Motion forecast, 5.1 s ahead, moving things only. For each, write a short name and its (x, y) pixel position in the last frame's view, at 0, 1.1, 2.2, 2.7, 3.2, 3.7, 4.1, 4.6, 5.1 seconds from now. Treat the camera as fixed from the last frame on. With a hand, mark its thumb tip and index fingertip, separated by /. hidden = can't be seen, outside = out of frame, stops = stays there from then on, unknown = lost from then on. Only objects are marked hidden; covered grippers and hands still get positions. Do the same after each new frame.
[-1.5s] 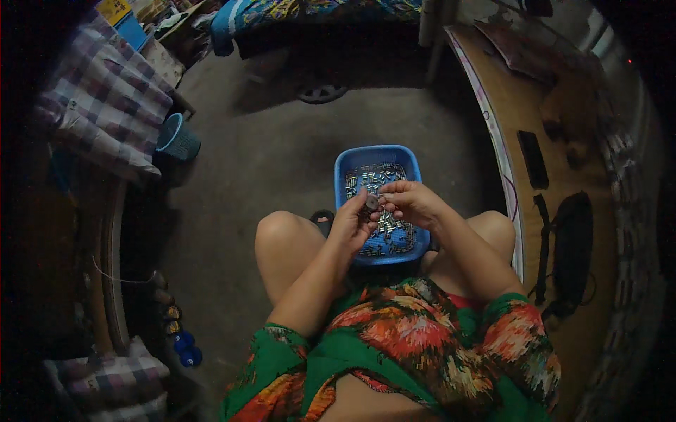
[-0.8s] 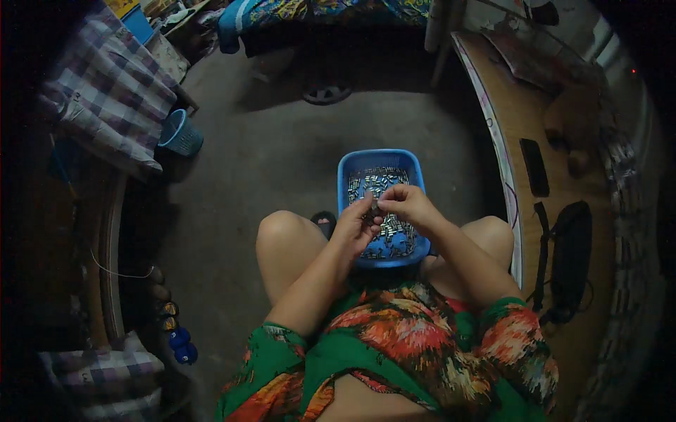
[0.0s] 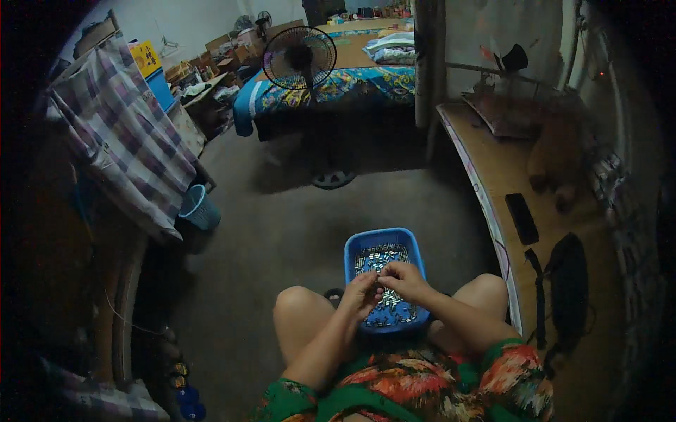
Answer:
right hand: (382, 280)/(384, 278) (390, 270)/(388, 269) (388, 274)/(385, 269) (392, 270)/(388, 265) (391, 267)/(388, 268) (385, 274)/(383, 274) (384, 276)/(383, 276) stops

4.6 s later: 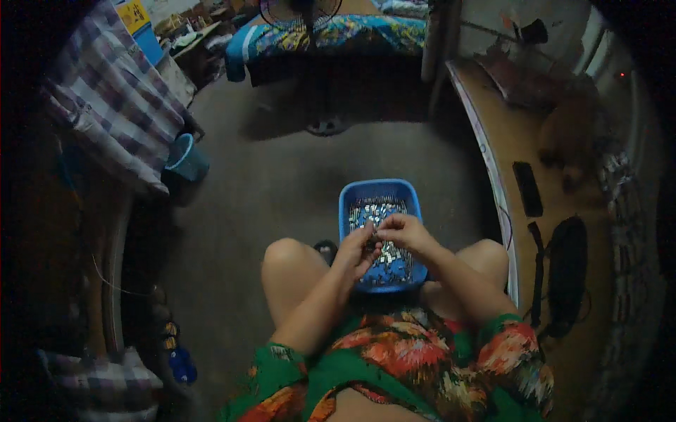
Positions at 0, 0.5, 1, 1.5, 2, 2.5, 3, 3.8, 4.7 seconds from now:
right hand: (381, 234)/(380, 230) (381, 236)/(378, 232) (389, 227)/(385, 222) (389, 223)/(385, 230) (388, 222)/(384, 222) (384, 230)/(383, 228) (382, 232)/(381, 231) (390, 221)/(385, 222) (381, 232)/(383, 228)

